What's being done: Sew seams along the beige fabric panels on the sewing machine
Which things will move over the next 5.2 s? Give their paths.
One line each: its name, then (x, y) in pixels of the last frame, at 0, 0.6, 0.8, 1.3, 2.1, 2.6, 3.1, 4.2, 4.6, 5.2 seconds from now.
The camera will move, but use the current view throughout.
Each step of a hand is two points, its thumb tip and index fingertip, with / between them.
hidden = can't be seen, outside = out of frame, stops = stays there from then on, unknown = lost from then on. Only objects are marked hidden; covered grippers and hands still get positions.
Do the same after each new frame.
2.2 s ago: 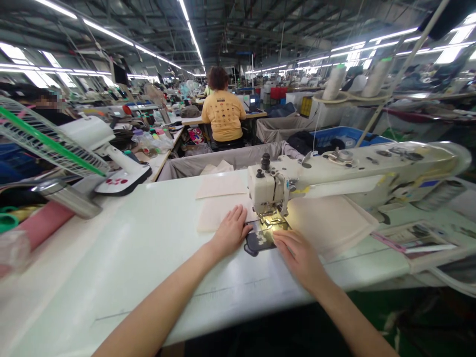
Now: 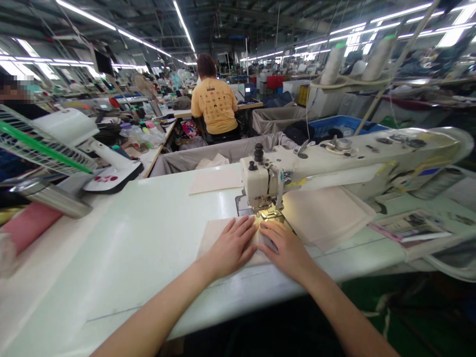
beige fabric panel: (228, 242) (231, 242) (231, 235) (225, 208) (220, 204) (216, 193) stops
beige fabric panel: (326, 215) (326, 215) (326, 215) (326, 215) (326, 215) (326, 213) (264, 295) (252, 249) (249, 250) (228, 243)
left hand: (256, 247)/(260, 228) (257, 268)/(271, 255) (257, 268)/(270, 253) (249, 229)/(259, 224) (252, 226)/(255, 213) (255, 236)/(261, 226) (238, 300)/(260, 287) (227, 243)/(221, 252) (227, 248)/(237, 227) (251, 244)/(258, 228)
right hand: (261, 244)/(257, 233) (274, 264)/(265, 251) (273, 263)/(264, 250) (262, 230)/(260, 227) (285, 218)/(287, 218) (292, 218)/(294, 226) (293, 348)/(270, 282) (273, 242)/(269, 238) (271, 246)/(267, 246) (261, 238)/(256, 233)

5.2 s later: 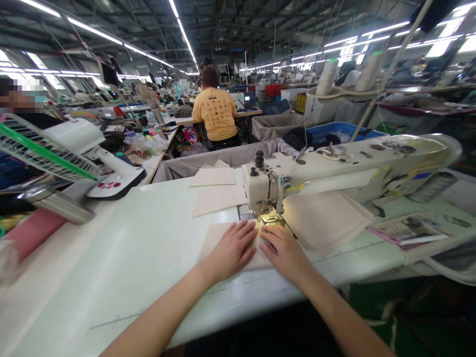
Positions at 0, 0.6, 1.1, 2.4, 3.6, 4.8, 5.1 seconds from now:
beige fabric panel: (231, 247) (230, 243) (230, 235) (216, 224) (242, 254) (233, 247) (232, 242)
left hand: (253, 248)/(260, 232) (252, 245)/(259, 229) (255, 269)/(270, 257) (240, 229)/(245, 220) (228, 261)/(241, 240) (257, 253)/(261, 232) (255, 249)/(260, 230)
right hand: (263, 243)/(258, 238) (262, 241)/(258, 236) (273, 263)/(265, 253) (269, 248)/(266, 244) (244, 274)/(239, 248) (263, 260)/(259, 238) (260, 259)/(258, 237)

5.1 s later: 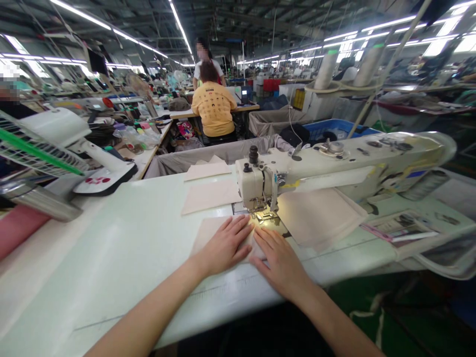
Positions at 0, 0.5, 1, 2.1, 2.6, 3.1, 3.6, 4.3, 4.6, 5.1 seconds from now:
beige fabric panel: (225, 241) (224, 238) (220, 211) (210, 193) (212, 187) stops
beige fabric panel: (321, 217) (321, 217) (321, 217) (324, 214) (294, 263) (253, 302) (248, 297) (244, 252) stops
left hand: (249, 247)/(254, 227) (251, 270)/(265, 257) (244, 232)/(254, 225) (239, 213)/(235, 199) (267, 285)/(283, 260) (213, 309)/(241, 297) (205, 321)/(232, 304) (217, 249)/(212, 259) stops
right hand: (253, 257)/(252, 234) (268, 272)/(261, 255) (257, 238)/(253, 232) (287, 215)/(284, 220) (267, 290)/(264, 302) (294, 304)/(265, 301) (295, 305)/(269, 306) (265, 241)/(263, 240) (264, 241)/(260, 241) (264, 242)/(259, 242)

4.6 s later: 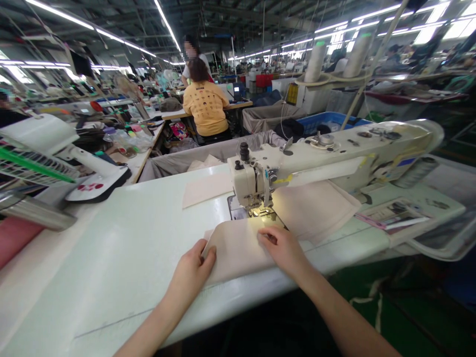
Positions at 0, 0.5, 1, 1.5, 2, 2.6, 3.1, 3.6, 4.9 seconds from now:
beige fabric panel: (240, 248) (240, 250) (226, 252) (221, 245) (219, 240) (218, 228) (213, 209) (209, 210) (228, 251)
left hand: (214, 249)/(209, 259) (212, 250)/(209, 257) (254, 254)/(256, 230) (249, 247)/(251, 225) (245, 246)/(250, 223) (250, 259)/(263, 248) (241, 227)/(251, 220) (242, 222)/(242, 207) (229, 262)/(237, 236)
right hand: (262, 237)/(258, 238) (262, 238)/(257, 238) (258, 241)/(251, 237) (255, 235)/(248, 231) (255, 237)/(248, 232) (261, 248)/(257, 247) (255, 227)/(252, 223) (259, 236)/(256, 231) (226, 264)/(222, 239)

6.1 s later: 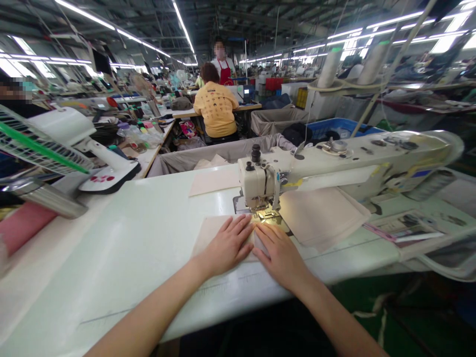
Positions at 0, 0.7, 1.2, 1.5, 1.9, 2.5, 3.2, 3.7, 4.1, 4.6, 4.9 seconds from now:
beige fabric panel: (225, 240) (224, 221) (220, 205) (217, 206) (213, 204) (213, 191) stops
beige fabric panel: (324, 215) (324, 215) (324, 215) (324, 215) (326, 216) (326, 219) (272, 278) (247, 252) (245, 250) stops
right hand: (255, 249)/(253, 229) (262, 247)/(258, 238) (268, 224)/(267, 221) (285, 217)/(287, 214) (286, 218)/(290, 223) (286, 217)/(289, 223) (273, 320)/(264, 290) (273, 256)/(268, 243) (267, 243)/(264, 242) (265, 242)/(261, 241) (265, 241)/(260, 241)

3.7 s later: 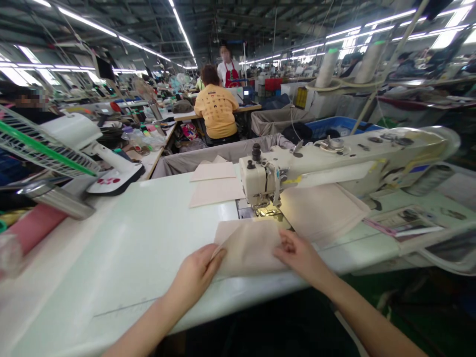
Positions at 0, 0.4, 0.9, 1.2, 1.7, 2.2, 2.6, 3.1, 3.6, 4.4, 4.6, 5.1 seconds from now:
beige fabric panel: (250, 247) (248, 245) (247, 245) (247, 244) (247, 245) (230, 242) (230, 240) (228, 234) (228, 218) (221, 206) (218, 207) (205, 224)
left hand: (222, 254)/(224, 265) (220, 243)/(216, 254) (219, 243)/(214, 254) (218, 244)/(215, 254) (216, 247)/(214, 250) (259, 245)/(259, 226) (258, 242)/(260, 224) (255, 247)/(263, 233) (253, 244)/(264, 237) (247, 219)/(256, 212) (247, 219)/(249, 205) (221, 210)/(229, 203)
right hand: (275, 252)/(270, 239) (269, 239)/(266, 239) (267, 238)/(263, 238) (267, 238)/(262, 237) (267, 240)/(264, 240) (262, 238)/(256, 231) (262, 236)/(256, 229) (267, 246)/(260, 239) (266, 241)/(258, 236) (263, 236)/(260, 233) (263, 237)/(260, 235) (266, 241)/(263, 241)

